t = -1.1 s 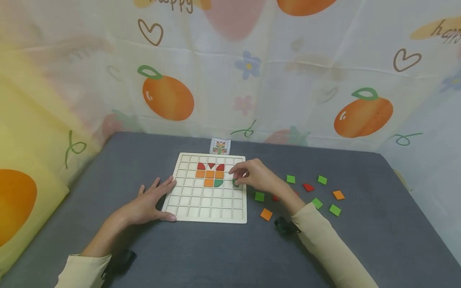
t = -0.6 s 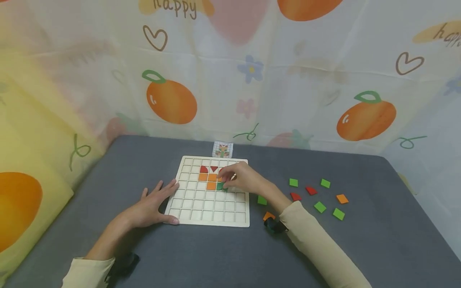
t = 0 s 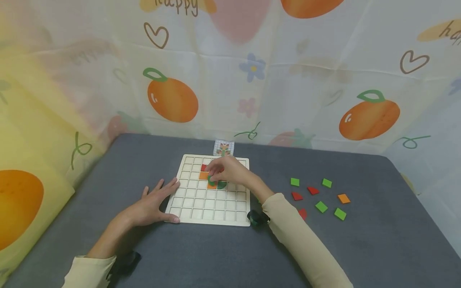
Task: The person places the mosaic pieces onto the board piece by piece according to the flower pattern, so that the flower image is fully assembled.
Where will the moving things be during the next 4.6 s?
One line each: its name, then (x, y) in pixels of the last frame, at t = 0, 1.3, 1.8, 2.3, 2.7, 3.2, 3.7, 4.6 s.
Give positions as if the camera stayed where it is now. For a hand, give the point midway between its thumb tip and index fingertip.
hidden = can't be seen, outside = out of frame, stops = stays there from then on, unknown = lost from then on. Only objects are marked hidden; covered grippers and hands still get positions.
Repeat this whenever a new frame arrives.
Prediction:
dark green quarter-circle tile: (212, 182) (203, 184) stops
right hand: (205, 176) (195, 180) (195, 180) (195, 179) (196, 179) (220, 177) (247, 173) (287, 177)

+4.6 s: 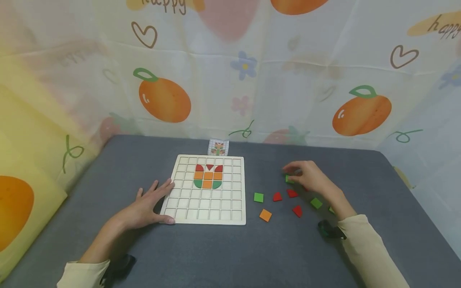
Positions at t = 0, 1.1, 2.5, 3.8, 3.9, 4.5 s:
light green square tile: (289, 179) (290, 181) (250, 181) (211, 191) (207, 191) (206, 193)
right hand: (281, 175) (283, 177) (243, 177) (202, 188) (200, 188) (197, 189)

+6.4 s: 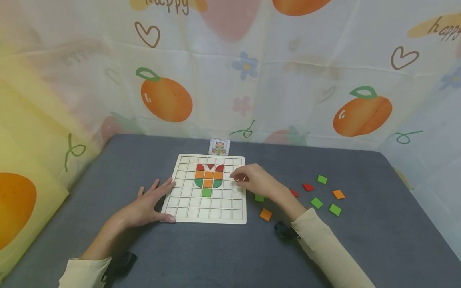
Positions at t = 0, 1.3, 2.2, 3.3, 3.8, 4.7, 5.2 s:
red quarter-circle tile: hidden (278, 198) (279, 197) (256, 190) (238, 192) (219, 194) (218, 193)
right hand: (229, 182) (270, 195) (272, 195) (249, 187) (231, 188) (212, 191) (210, 191)

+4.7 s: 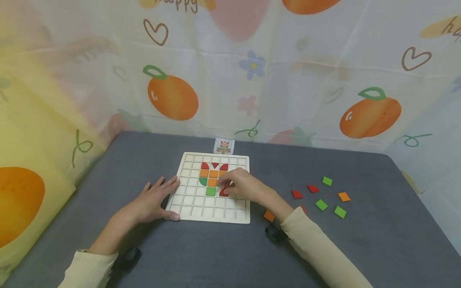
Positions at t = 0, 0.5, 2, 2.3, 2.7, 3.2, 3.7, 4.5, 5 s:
right hand: (217, 190) (214, 189) (218, 188) (229, 186) (247, 185) (274, 185) (289, 193) (291, 194) (288, 190)

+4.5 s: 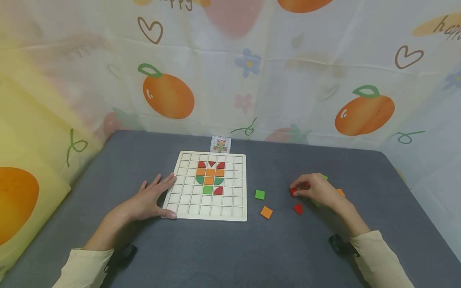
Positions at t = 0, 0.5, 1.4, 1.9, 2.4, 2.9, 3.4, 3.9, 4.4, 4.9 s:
red quarter-circle tile: (293, 192) (290, 189) (270, 184) (259, 183) (246, 183) (231, 183) (216, 185) (205, 186) (198, 189) (196, 189)
right hand: (287, 192) (284, 188) (264, 183) (252, 182) (240, 183) (225, 182) (209, 184) (198, 185) (191, 187) (190, 188)

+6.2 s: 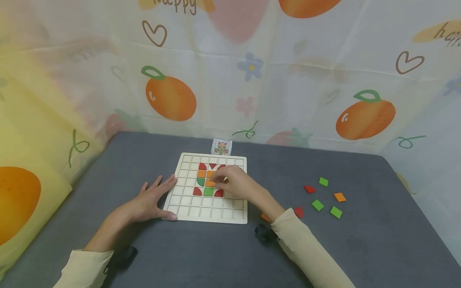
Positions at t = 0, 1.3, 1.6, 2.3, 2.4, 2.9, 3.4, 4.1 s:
light green square tile: (260, 197) (260, 197) (261, 197) (251, 194) (249, 194) (236, 194) (229, 193) (229, 194)
right hand: (209, 185) (254, 196) (254, 196) (244, 192) (241, 192) (228, 191) (221, 189) (221, 189)

